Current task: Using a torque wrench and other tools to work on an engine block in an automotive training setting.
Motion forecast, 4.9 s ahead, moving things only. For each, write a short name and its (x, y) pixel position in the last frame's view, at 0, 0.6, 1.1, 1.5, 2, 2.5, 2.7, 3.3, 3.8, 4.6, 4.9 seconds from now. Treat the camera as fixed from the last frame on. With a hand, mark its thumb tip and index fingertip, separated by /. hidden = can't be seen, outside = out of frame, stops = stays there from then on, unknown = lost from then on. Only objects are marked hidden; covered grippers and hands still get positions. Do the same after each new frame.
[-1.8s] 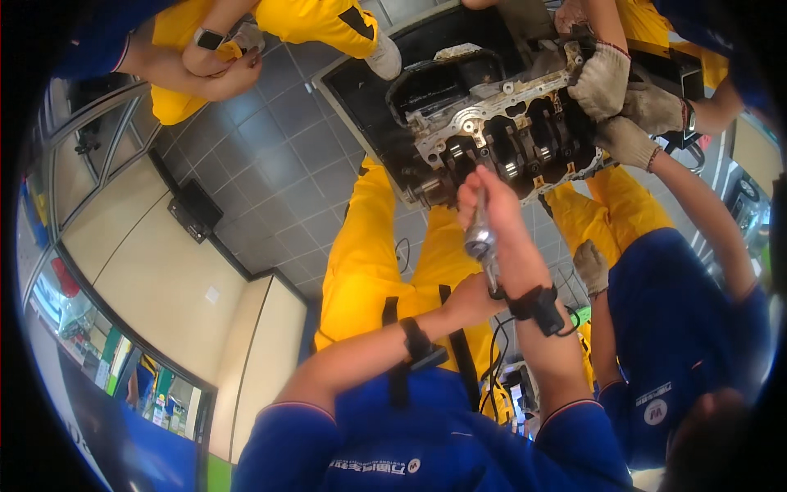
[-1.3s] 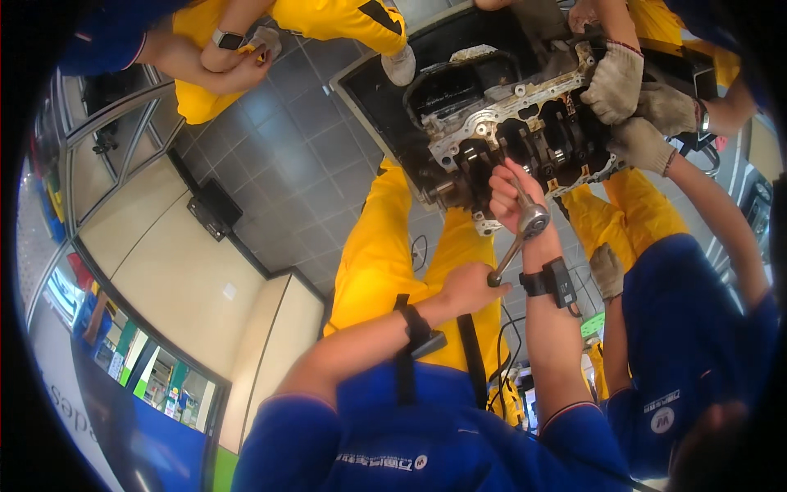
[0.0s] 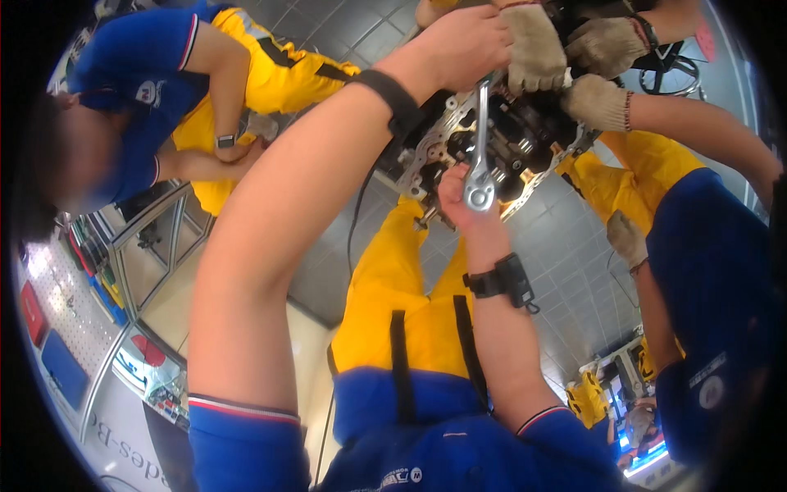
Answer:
green-handled ratchet wrench with socket extension: (482, 133) (473, 119) (453, 122) (453, 121) (465, 116) (495, 145) (477, 124) (425, 123) (461, 119) (439, 153) (443, 228)
left hand: (484, 64)/(489, 60) (472, 72)/(472, 71) (451, 78)/(450, 77) (436, 74)/(437, 68) (439, 78)/(445, 70) (472, 76)/(476, 71) (444, 84)/(449, 76) (399, 96)/(400, 77) (421, 85)/(426, 72) (391, 141)/(392, 128) (436, 258)/(415, 254)
right hand: (472, 161)/(466, 167) (454, 174)/(479, 154) (451, 156)/(462, 168) (448, 156)/(460, 165) (460, 145)/(476, 160) (479, 150)/(495, 166) (474, 149)/(487, 161) (435, 156)/(448, 163) (466, 145)/(479, 151) (458, 170)/(474, 172) (466, 210)/(463, 204)

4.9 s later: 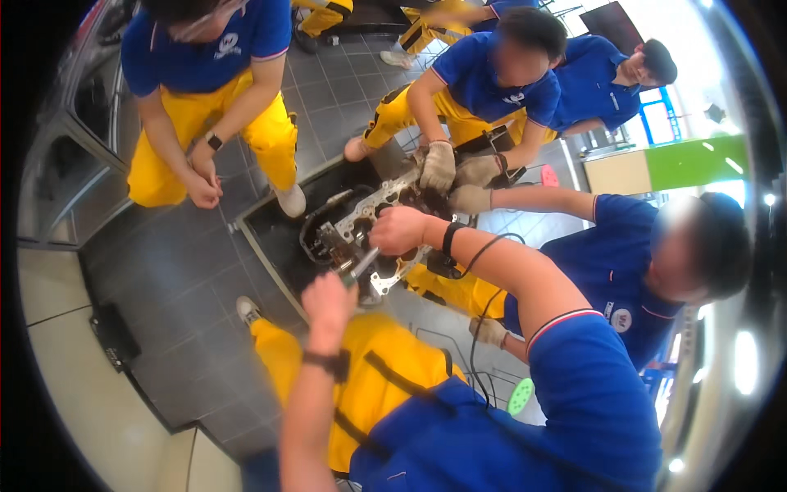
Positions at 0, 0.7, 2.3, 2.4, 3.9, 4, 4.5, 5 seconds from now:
green-handled ratchet wrench with socket extension: (365, 261) (390, 279) (423, 216) (426, 209) (438, 192) (438, 195) (421, 228) (454, 255)
left hand: (357, 285)/(335, 285) (401, 309)/(390, 319) (400, 213)/(396, 209) (398, 199)/(396, 194) (421, 168)/(421, 167) (417, 174)/(418, 170) (394, 240)/(390, 235) (473, 294)/(455, 283)
right hand: (384, 250)/(384, 242) (370, 235)/(379, 233) (457, 221)/(453, 217) (463, 217)/(457, 213) (441, 206)/(446, 211) (443, 210)/(448, 214) (437, 229)/(438, 224) (440, 237)/(443, 223)

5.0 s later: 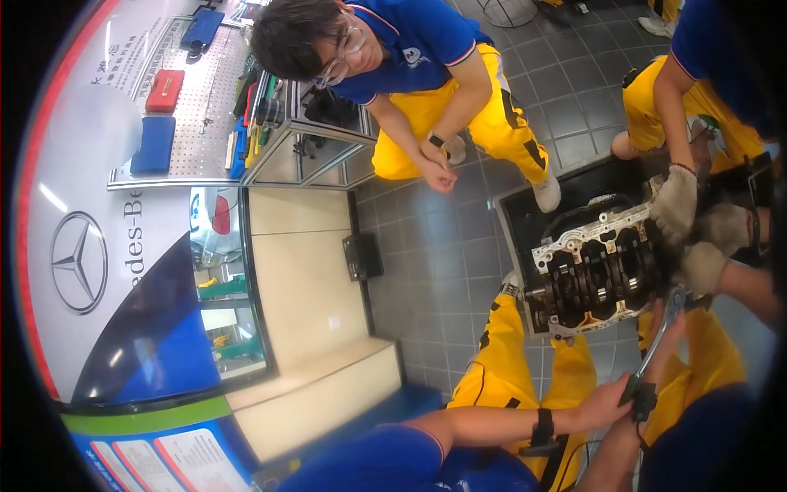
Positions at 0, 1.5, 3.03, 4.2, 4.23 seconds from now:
green-handled ratchet wrench with socket extension: (658, 338) (653, 316) (642, 191) (626, 202) (624, 205)
left hand: (632, 401)/(631, 374) (615, 365)/(611, 348) (622, 153)/(626, 150) (601, 179)/(599, 167) (598, 184)/(595, 173)
right hand: (663, 305)/(674, 288) (653, 253)/(657, 249) (651, 218)/(656, 215) (648, 220)/(658, 236) (648, 223)/(659, 238)

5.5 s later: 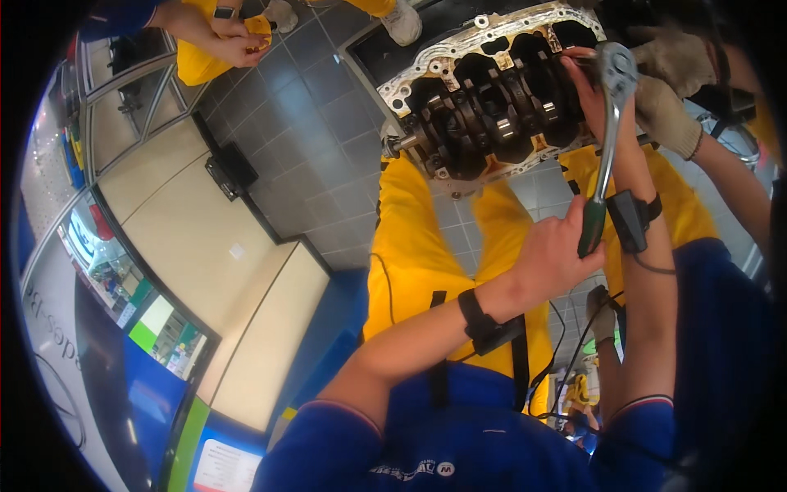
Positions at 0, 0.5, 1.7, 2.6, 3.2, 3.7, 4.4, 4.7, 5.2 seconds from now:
green-handled ratchet wrench with socket extension: (607, 154) (549, 261) (452, 226) (488, 114) (491, 103) (481, 117) (501, 130) (509, 135) (476, 228)
left hand: (598, 245)/(582, 209) (494, 319)/(489, 293) (397, 265)/(399, 245) (417, 48)/(424, 44) (478, 36)/(475, 35) (442, 60)/(445, 56) outside (444, 46)/(451, 42) (452, 282)/(444, 272)
right hand: (568, 62)/(570, 55) (537, 158)/(540, 144) (490, 158)/(496, 150) (490, 156)/(497, 143) (484, 132)/(498, 152) (484, 146)/(494, 156) (487, 128)/(505, 139) (505, 133)/(522, 143) (486, 162)/(479, 153)

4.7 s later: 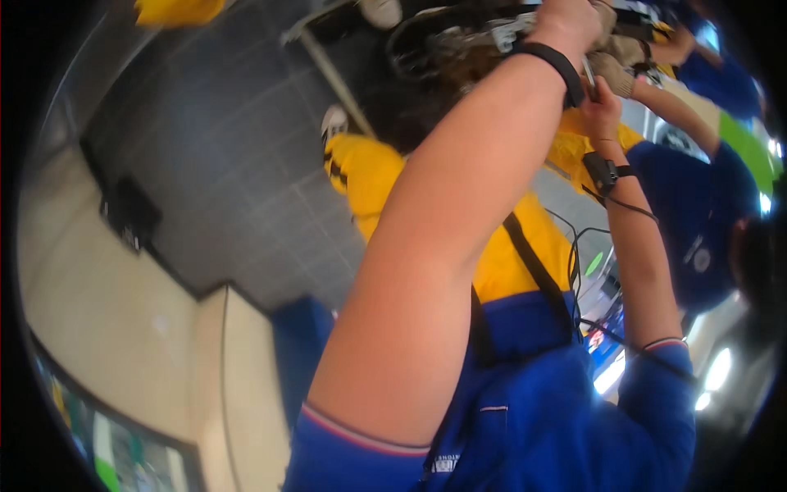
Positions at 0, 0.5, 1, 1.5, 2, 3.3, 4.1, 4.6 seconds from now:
green-handled ratchet wrench with socket extension: (589, 74) (567, 137) (550, 157) (578, 158) (569, 137) (589, 54) (563, 148) (563, 152)
left hand: (568, 19)/(563, 18) (553, 189)/(540, 187) (558, 204)/(538, 199) (570, 206)/(554, 199) (566, 175)/(551, 167) (577, 23)/(579, 16) (547, 184)/(534, 174) (571, 203)/(552, 189)
right hand: (570, 76)/(580, 81) (564, 92)/(570, 84) (533, 91)/(537, 85) (559, 89)/(563, 82) (553, 83)/(553, 81) (585, 69)/(593, 82) (573, 116)/(579, 110) (543, 95)/(546, 84)

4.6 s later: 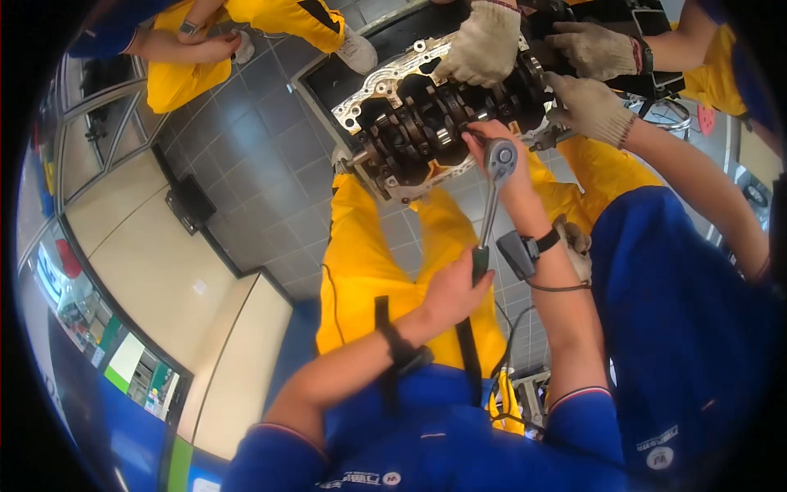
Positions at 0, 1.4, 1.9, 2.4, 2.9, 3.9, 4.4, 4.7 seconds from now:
green-handled ratchet wrench with socket extension: (489, 212) (465, 182) (404, 129) (413, 40) (392, 35) (453, 14) (470, 42) (452, 49)
left hand: (493, 273)/(476, 252) (419, 239)/(413, 217) (357, 158)/(350, 146) outside outside outside outside (403, 4)/(405, 13)
right hand: (467, 141)/(473, 126) (464, 103)/(470, 101) (449, 95)/(461, 92) (512, 158)/(506, 143) (495, 127)/(489, 124) (448, 67)/(474, 65) (476, 67)/(496, 78) (471, 68)/(490, 75)

